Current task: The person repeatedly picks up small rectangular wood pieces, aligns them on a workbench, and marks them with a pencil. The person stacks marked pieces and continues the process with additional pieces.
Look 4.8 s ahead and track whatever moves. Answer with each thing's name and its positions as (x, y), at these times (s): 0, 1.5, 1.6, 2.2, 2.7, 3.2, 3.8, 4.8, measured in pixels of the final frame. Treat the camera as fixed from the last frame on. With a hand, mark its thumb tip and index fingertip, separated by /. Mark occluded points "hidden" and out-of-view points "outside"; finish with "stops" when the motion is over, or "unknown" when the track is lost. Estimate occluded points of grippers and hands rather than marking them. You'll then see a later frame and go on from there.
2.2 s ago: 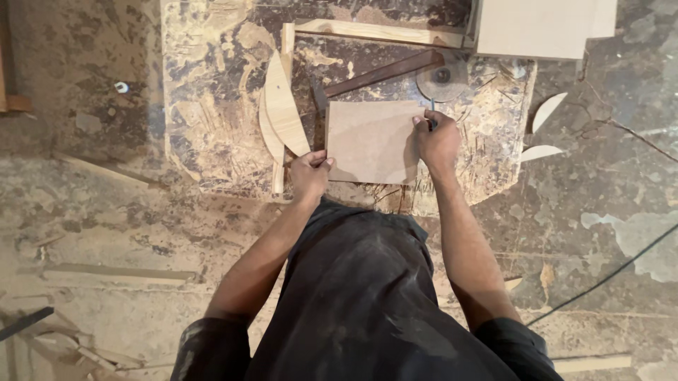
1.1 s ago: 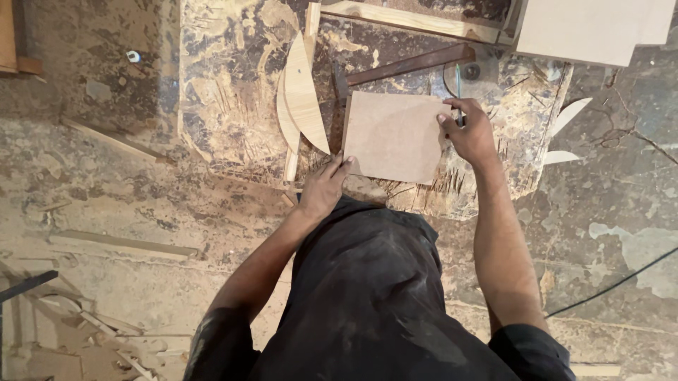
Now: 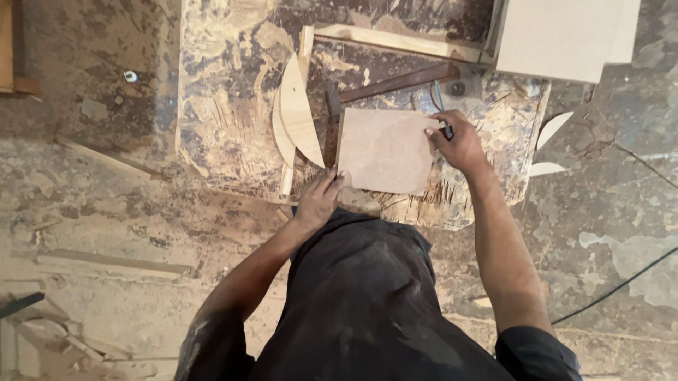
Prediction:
green pencil: (444, 116) (448, 120) (450, 126) (426, 211) (436, 205) (454, 175) (447, 192) (437, 203)
left hand: (338, 186)/(344, 170) (419, 130)/(402, 110) stops
right hand: (428, 131)/(435, 118) (429, 130)/(437, 114) (433, 134)/(445, 115) (426, 209)/(424, 204) (432, 199)/(428, 197) (454, 172)/(450, 171) (449, 188)/(446, 185) (437, 199)/(432, 197)

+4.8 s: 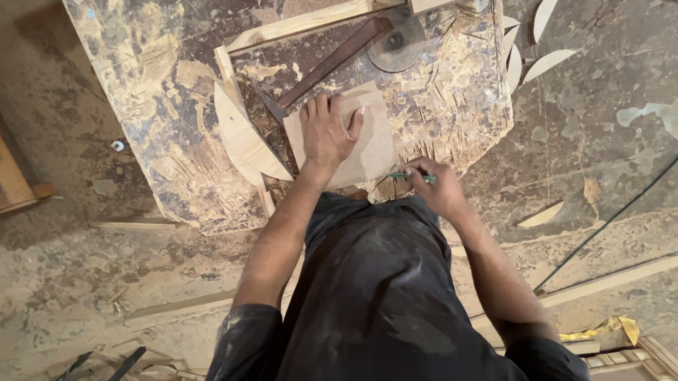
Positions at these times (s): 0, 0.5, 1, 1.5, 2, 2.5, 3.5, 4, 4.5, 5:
green pencil: (412, 177) (411, 167) (411, 160) (400, 158) (427, 141) outside outside (391, 142) (394, 136) (402, 130)
MDF template with rounded corners: (341, 142) (341, 143) (340, 147) (335, 150) (332, 145) (327, 152) (329, 153) (334, 151) (337, 145) (341, 138)
rectangular MDF board: (343, 139) (343, 139) (343, 139) (341, 143) (364, 131) outside outside stops
rectangular MDF board: hidden hidden hidden hidden (322, 196) (322, 196) (322, 196) (326, 159) (331, 153) (335, 151)
left hand: (359, 111)/(337, 99) (359, 111)/(338, 98) (348, 112)/(325, 99) (303, 130)/(279, 116) (308, 137)/(276, 122) (303, 142)/(266, 125) (298, 140)/(261, 118) (308, 149)/(268, 125) (307, 158)/(286, 142) (309, 149)/(295, 135)
right hand: (410, 173)/(404, 171) (412, 160)/(406, 161) (400, 157)/(403, 146) (386, 169)/(389, 155) (417, 152)/(418, 144) outside (396, 8)/outside (364, 174)/(383, 136) (377, 174)/(386, 136) (380, 170)/(395, 128)

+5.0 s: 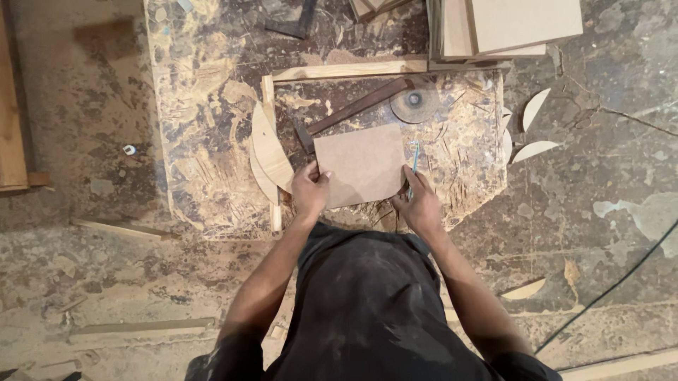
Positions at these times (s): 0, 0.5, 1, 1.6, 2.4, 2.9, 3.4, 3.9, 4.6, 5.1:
green pencil: (414, 167) (412, 149) (410, 148) (395, 119) (393, 121) (388, 117) (389, 118) (388, 114) (385, 113) (391, 117)
rectangular MDF board: (361, 167) (359, 170) (358, 168) (354, 173) (348, 170) (339, 172) (342, 169) (357, 165) stops
left hand: (330, 169)/(320, 155) (329, 166)/(322, 153) (330, 167)/(312, 153) (326, 145)/(319, 134) (324, 173)/(315, 162) (330, 195)/(323, 194) (330, 196)/(324, 193) (331, 193)/(328, 190) (337, 160)/(320, 141) (336, 160)/(320, 137)
right hand: (389, 200)/(409, 165) (390, 165)/(403, 147) (389, 162)/(402, 147) (378, 136)/(383, 118) (379, 136)/(383, 119) (382, 138)/(383, 122) (380, 136)/(381, 121) stops

